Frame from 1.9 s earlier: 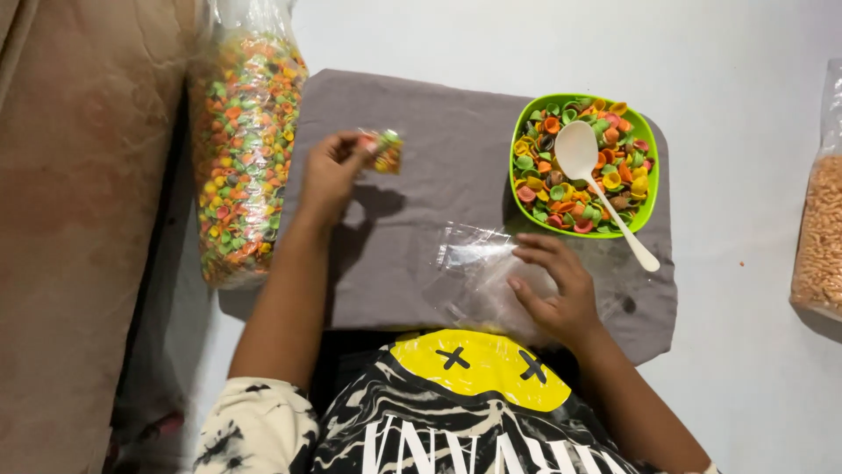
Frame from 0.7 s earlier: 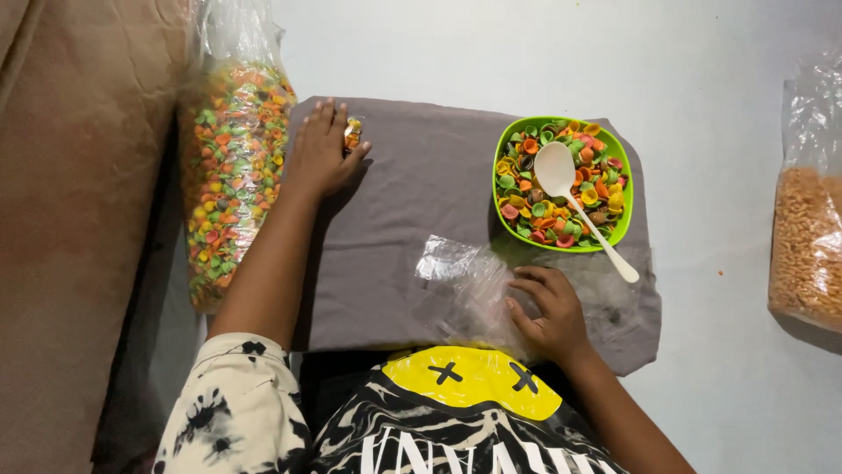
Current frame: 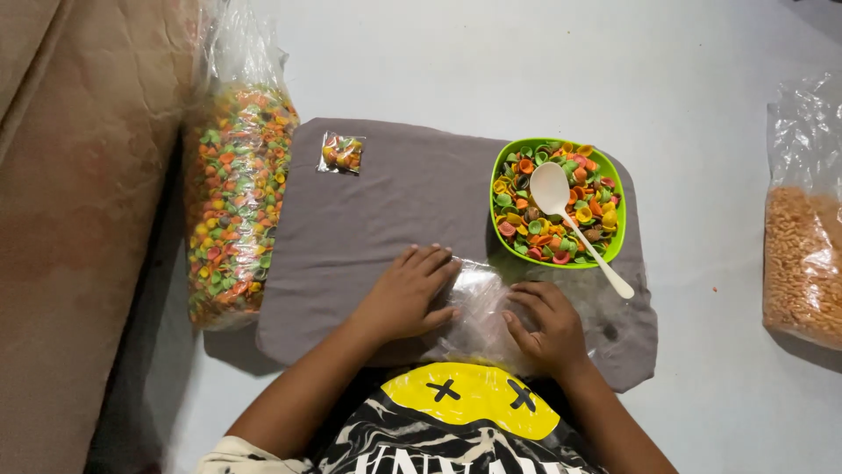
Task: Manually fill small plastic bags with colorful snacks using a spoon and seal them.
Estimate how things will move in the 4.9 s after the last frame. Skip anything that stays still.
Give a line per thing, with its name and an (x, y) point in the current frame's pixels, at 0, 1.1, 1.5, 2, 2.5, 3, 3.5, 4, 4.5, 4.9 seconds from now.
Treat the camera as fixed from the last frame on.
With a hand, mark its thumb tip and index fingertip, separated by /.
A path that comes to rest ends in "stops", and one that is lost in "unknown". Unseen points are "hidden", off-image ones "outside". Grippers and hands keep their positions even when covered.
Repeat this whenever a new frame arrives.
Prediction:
small clear plastic bag: hidden (448, 278) (430, 252) (435, 260) (441, 261) (433, 255) (426, 254) (428, 246) (437, 243) (443, 240)
left hand: (456, 316)/(460, 261) (443, 267)/(443, 271) (410, 230)/(410, 226) (424, 239)/(421, 228) (428, 243)/(429, 241) (417, 229)/(431, 240) (413, 234)/(423, 231) (433, 253)/(427, 225) (425, 240)/(427, 234) (426, 242)/(432, 236)
right hand: (505, 312)/(508, 298) (458, 270)/(465, 239) (432, 284)/(442, 234) (449, 259)/(452, 252) (447, 251)/(445, 235) (461, 252)/(437, 233) (424, 256)/(435, 255) (443, 241)/(440, 234) (480, 241)/(480, 216) (597, 263)/(624, 239)

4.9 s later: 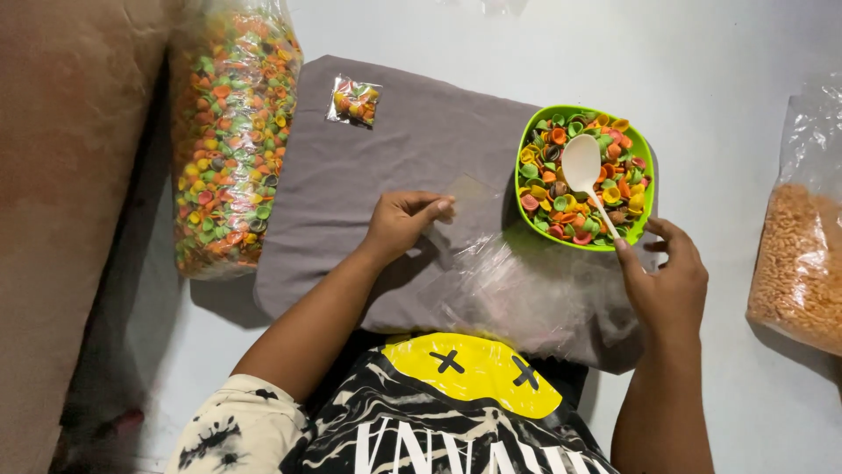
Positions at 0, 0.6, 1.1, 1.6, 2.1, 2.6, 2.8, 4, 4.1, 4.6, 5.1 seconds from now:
small clear plastic bag: (460, 208) (450, 187) (452, 186) (457, 199) (461, 201) (463, 204) (462, 205) (461, 218) (460, 218) (460, 210) (462, 218)
white plastic spoon: (600, 207) (613, 205) (633, 196) (704, 180) (688, 178) (674, 171) (676, 172) (674, 195) (672, 194) (647, 201) (589, 194)
left hand: (443, 208)/(450, 203) (432, 194)/(441, 214) (437, 199)/(443, 203) (438, 204)/(452, 206) (442, 209)/(459, 207) (444, 214)/(463, 198) (445, 213)/(464, 195) (449, 218)/(448, 215) (448, 215)/(450, 211) (444, 209)/(454, 208) (448, 215)/(462, 218)
right hand: (621, 247)/(652, 224) (645, 249)/(648, 242) (687, 227)/(683, 209) (755, 223)/(741, 206) (743, 211)/(731, 198) (718, 202)/(706, 190) (731, 199)/(720, 187) (749, 215)/(740, 205) (747, 215)/(739, 206) (725, 216)/(713, 208) (664, 201)/(650, 194)

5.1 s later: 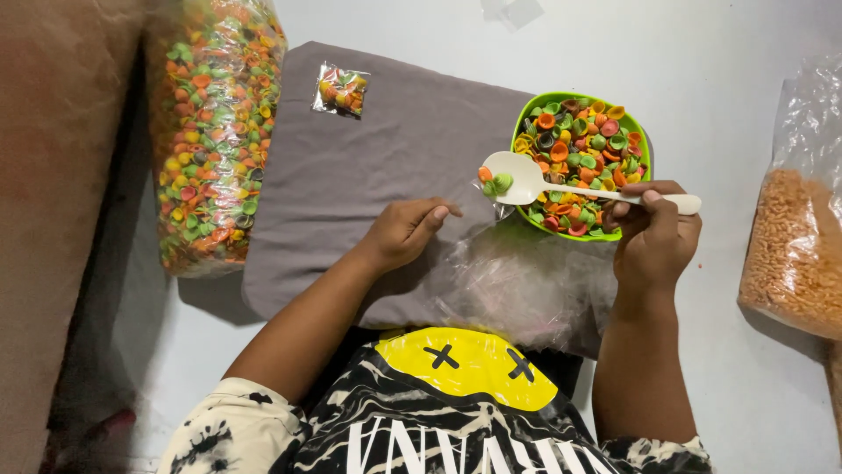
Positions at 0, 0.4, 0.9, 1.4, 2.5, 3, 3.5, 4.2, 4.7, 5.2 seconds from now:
small clear plastic bag: (455, 215) (455, 214) (450, 218) (443, 224) (429, 227) (427, 222) (434, 221) stops
white plastic spoon: (581, 191) (573, 197) (559, 205) (545, 208) (654, 197) (692, 218) (667, 223) (641, 207) (659, 208) (600, 202)
left hand: (442, 212)/(455, 214) (438, 210)/(454, 212) (438, 203)/(458, 209) (434, 202)/(446, 188) (434, 195)/(451, 209) (426, 221)/(441, 215) (444, 217)/(449, 199) (444, 239)/(451, 198) (446, 251)/(458, 195) (448, 257)/(464, 203)
right hand: (656, 197)/(642, 190) (643, 202)/(631, 196) (624, 208)/(604, 207) (604, 217)/(583, 214) (721, 236)/(708, 222) (759, 242)/(736, 234) (733, 241)/(713, 232) (708, 219)/(692, 211) (730, 228)/(726, 217) (674, 210)/(661, 207)

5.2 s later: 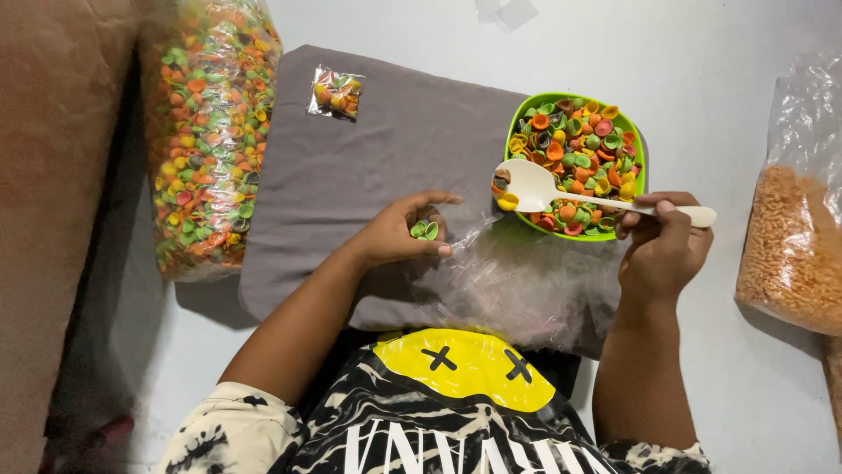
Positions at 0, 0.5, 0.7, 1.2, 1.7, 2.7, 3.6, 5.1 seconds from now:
white plastic spoon: (595, 200) (563, 205) (556, 210) (545, 217) (607, 192) (601, 208) (599, 206) (557, 212)
left hand: (444, 256)/(460, 202) (448, 252)/(457, 201) (446, 249)/(454, 198) (444, 236)/(450, 193) (435, 226)/(451, 202) (435, 221)/(450, 200) (433, 224)/(449, 200) (442, 233)/(454, 200)
right hand: (668, 207)/(655, 204) (630, 205)/(610, 205) (622, 212)/(604, 212) (605, 244)/(585, 234) (671, 234)/(658, 218) (649, 247)/(637, 236) (658, 232)/(644, 223) (618, 239)/(597, 230)

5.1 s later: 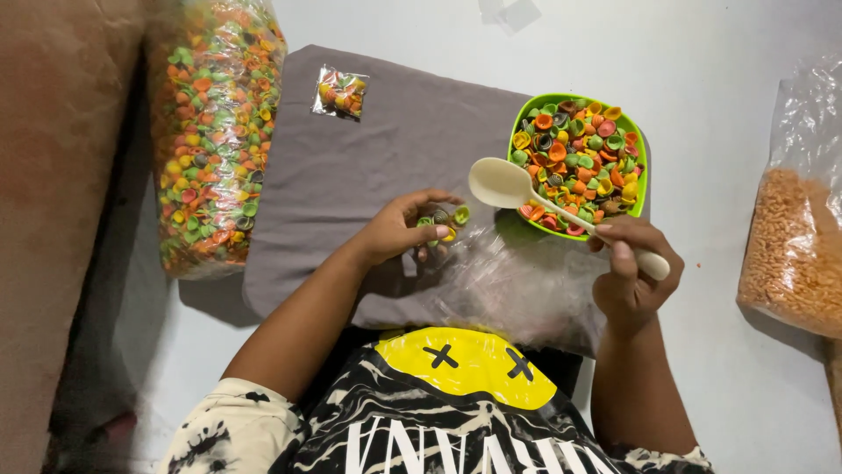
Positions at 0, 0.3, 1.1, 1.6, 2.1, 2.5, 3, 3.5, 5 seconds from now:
white plastic spoon: (560, 211) (676, 220) (663, 202) (652, 199) (649, 202) (579, 195) (564, 211) (666, 200) (726, 223)
left hand: (445, 231)/(456, 198) (440, 245)/(459, 202) (443, 241)/(455, 208) (444, 247)/(456, 212) (444, 252)/(458, 212) (442, 259)/(463, 215) (445, 252)/(456, 209) (441, 243)/(456, 202) (444, 232)/(455, 209)
right hand: (621, 238)/(600, 229) (738, 249)/(721, 239) (719, 231)/(704, 221) (716, 223)/(708, 213) (727, 228)/(722, 218) (653, 215)/(637, 207) (627, 244)/(607, 236) (728, 246)/(716, 229) (788, 255)/(779, 242)

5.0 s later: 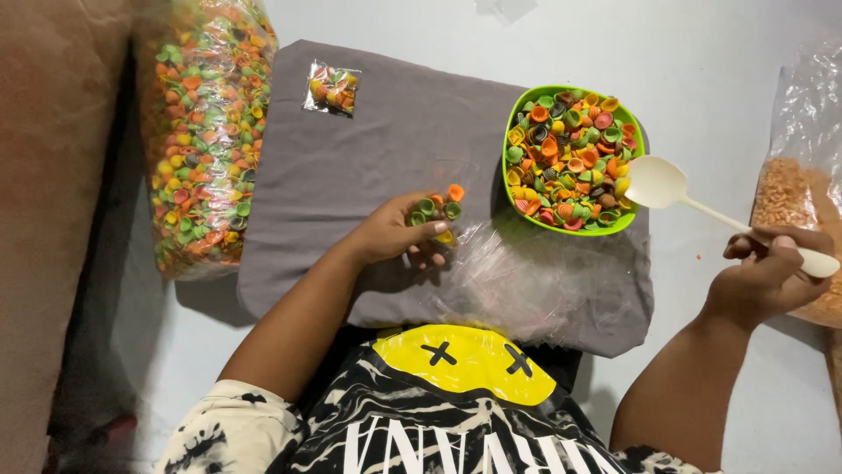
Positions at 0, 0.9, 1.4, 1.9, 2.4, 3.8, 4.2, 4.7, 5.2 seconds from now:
small clear plastic bag: (439, 211) (437, 213) (438, 213) (438, 215) (438, 223) (442, 231) (441, 235) (442, 234) (436, 222)
white plastic spoon: (722, 217) (702, 206) (664, 198) (677, 195) (664, 194) (563, 192) (562, 178) (559, 183) (650, 182)
left hand: (440, 229)/(451, 206) (440, 236)/(450, 206) (439, 237)/(452, 206) (438, 239)/(449, 208) (442, 253)/(452, 214) (441, 254)/(453, 224) (443, 254)/(456, 229) (442, 263)/(454, 224) (439, 251)/(460, 203)
right hand: (784, 248)/(775, 236) (769, 238)/(761, 224) (715, 224)/(703, 215) (741, 220)/(733, 212) (742, 215)/(730, 209) (632, 194)/(617, 190) (630, 159)/(612, 160) (625, 184)/(607, 179) (736, 199)/(719, 191)

